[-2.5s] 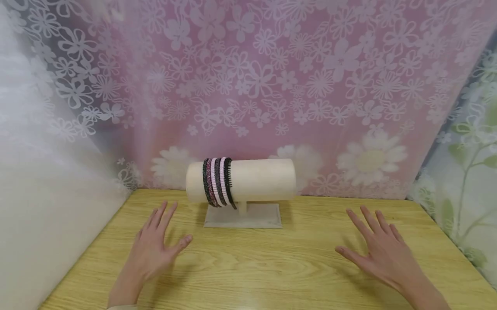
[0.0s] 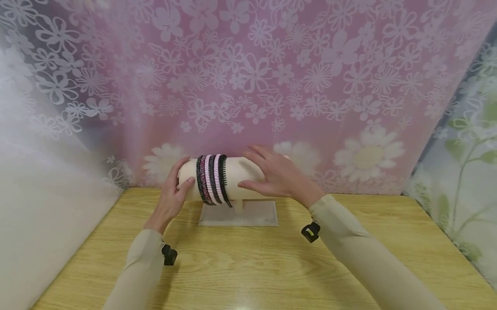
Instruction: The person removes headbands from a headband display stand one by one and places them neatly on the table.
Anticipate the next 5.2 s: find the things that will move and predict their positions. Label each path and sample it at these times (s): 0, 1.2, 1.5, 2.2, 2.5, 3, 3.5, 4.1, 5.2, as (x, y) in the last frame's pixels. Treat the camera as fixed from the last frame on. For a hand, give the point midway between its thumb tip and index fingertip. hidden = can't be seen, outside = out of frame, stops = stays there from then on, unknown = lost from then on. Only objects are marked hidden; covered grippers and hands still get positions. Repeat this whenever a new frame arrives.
black toothed headband: (222, 177) (223, 177) (225, 177) (226, 177) (227, 177) (230, 177) (237, 177) (243, 177) (249, 177)
right hand: (244, 168) (227, 169) (228, 172) (230, 171) (230, 172) (233, 173) (240, 173) (246, 174) (251, 173)

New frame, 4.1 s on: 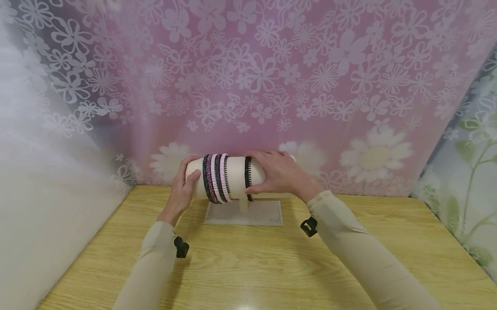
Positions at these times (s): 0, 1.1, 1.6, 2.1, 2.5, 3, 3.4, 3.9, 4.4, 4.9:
black toothed headband: (248, 177) (254, 177) (257, 176) (262, 177) (266, 176) (270, 177) (272, 177) (276, 176) (280, 176) (284, 176)
right hand: (251, 173) (257, 172) (260, 172) (264, 172) (268, 172) (272, 172) (275, 172) (278, 172) (282, 173) (285, 173)

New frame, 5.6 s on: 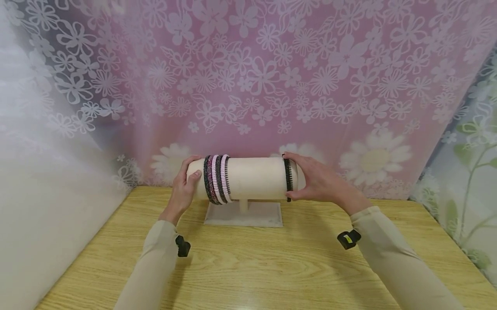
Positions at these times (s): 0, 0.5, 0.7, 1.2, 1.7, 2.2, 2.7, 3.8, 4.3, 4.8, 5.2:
black toothed headband: (289, 177) (293, 178) (293, 177) (293, 177) (294, 177) (296, 176) (301, 174) (325, 185) (338, 195) (350, 205) (360, 210)
right hand: (290, 175) (292, 175) (293, 175) (295, 176) (300, 182) (302, 182) (308, 181) (334, 197) (347, 208) (359, 218) (369, 223)

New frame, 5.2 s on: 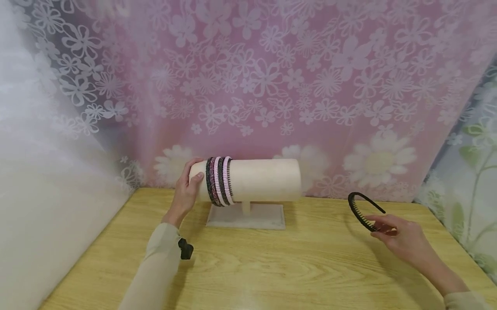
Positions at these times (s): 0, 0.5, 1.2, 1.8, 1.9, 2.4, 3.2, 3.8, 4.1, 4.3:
black toothed headband: (364, 212) (370, 217) (385, 221) (394, 221) (395, 221) (404, 221) (410, 221) stops
right hand: (373, 226) (382, 232) (395, 236) (404, 233) (406, 233) (415, 232) (405, 220) (387, 203) (383, 197) (375, 194)

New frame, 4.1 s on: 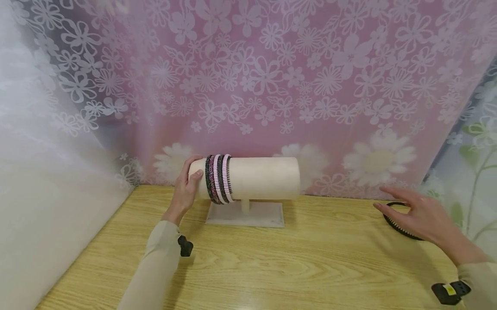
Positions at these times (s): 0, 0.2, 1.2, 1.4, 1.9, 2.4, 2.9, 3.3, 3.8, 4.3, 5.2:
right hand: (382, 196) (374, 193) (332, 185) (325, 185) (309, 180) (296, 176) (283, 173) (269, 172) (257, 169) (241, 169) (233, 173)

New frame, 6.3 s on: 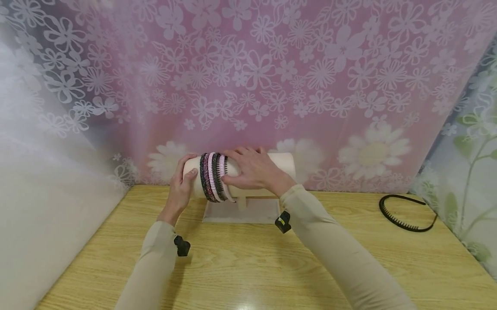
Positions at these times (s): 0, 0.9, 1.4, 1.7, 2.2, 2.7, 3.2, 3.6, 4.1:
light pink toothed headband: (223, 175) (224, 175) (226, 174) (229, 173) (234, 173) (241, 174) (247, 175) (251, 174) (256, 174)
right hand: (228, 164) (229, 167) (231, 168) (234, 168) (239, 169) (245, 171) (250, 171) (255, 170) (260, 170)

